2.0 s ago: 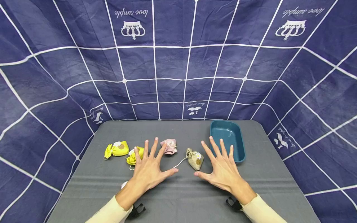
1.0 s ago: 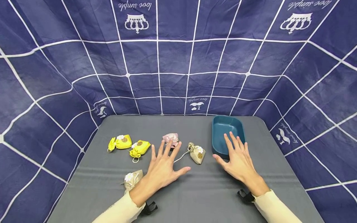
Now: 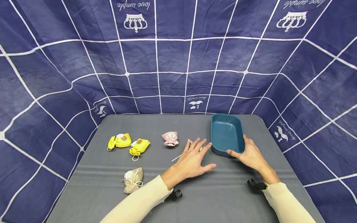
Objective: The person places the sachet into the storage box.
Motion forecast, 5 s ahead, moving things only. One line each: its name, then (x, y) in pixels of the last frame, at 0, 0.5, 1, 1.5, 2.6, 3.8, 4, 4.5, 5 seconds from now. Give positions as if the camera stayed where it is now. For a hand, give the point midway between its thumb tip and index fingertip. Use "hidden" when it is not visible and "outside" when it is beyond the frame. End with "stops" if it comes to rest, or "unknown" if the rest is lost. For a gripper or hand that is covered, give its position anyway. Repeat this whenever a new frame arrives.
teal storage box: (227, 135) (223, 135) (215, 136) (214, 137) (207, 140) (196, 142) stops
beige drawstring sachet: (194, 147) (194, 147) (194, 147) (194, 153) (181, 144) (184, 128) (188, 125) (195, 124) (198, 125)
left hand: (213, 156) (212, 158) (206, 161) (199, 156) (179, 145) (183, 129) (187, 125) (193, 121) (196, 123)
right hand: (237, 144) (232, 145) (225, 145) (224, 145) (217, 147) (205, 150) stops

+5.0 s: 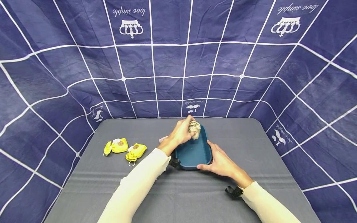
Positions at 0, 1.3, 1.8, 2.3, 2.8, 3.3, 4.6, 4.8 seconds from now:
beige drawstring sachet: (127, 189) (127, 189) (127, 189) (127, 189) (127, 189) (127, 188) (135, 173) (137, 169)
left hand: (193, 127) (188, 132) (169, 142) (152, 161) (134, 186) (129, 193) (136, 175) (139, 170)

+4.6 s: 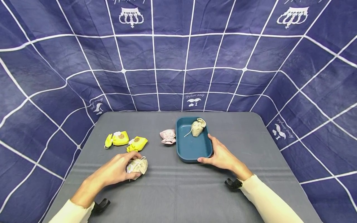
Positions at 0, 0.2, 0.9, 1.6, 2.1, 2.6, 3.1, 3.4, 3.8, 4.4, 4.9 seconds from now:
beige drawstring sachet: (138, 167) (140, 163) (151, 152) (160, 141) (166, 137) (173, 132) (180, 125) (184, 121) (186, 119) (188, 121) (188, 122)
left hand: (137, 168) (140, 163) (154, 152) (162, 140) (168, 136) (176, 132) (182, 124) (185, 120) (187, 118) (188, 120) (189, 121)

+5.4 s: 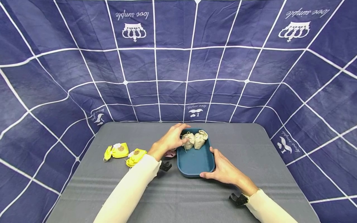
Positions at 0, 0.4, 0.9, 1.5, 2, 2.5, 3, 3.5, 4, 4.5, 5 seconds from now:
pink drawstring sachet: (170, 153) (170, 153) (170, 153) (168, 154) (167, 156) (167, 155) (163, 152) (166, 147) (173, 144) (181, 145) (188, 144)
left hand: (188, 134) (180, 135) (172, 144) (166, 155) (167, 158) (167, 157) (165, 153) (167, 149) (174, 146) (183, 144) (191, 143)

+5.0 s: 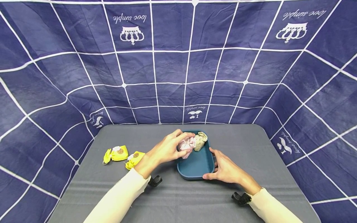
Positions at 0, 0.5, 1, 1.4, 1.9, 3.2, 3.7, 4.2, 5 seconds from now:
pink drawstring sachet: (187, 146) (197, 145) (203, 145) (204, 148) (203, 156) stops
left hand: (190, 145) (200, 144) (204, 145) (205, 147) (202, 149) (164, 150) (146, 155) (138, 159) (137, 161)

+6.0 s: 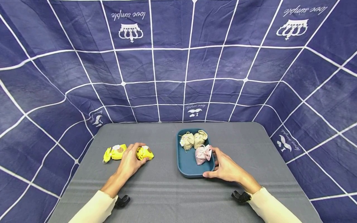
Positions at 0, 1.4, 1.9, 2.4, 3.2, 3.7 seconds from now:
yellow drawstring sachet: (145, 153) (147, 151) (150, 151) (152, 150) (164, 151) (173, 151)
left hand: (142, 154) (148, 151) (150, 148) (153, 148) (164, 148) (173, 147)

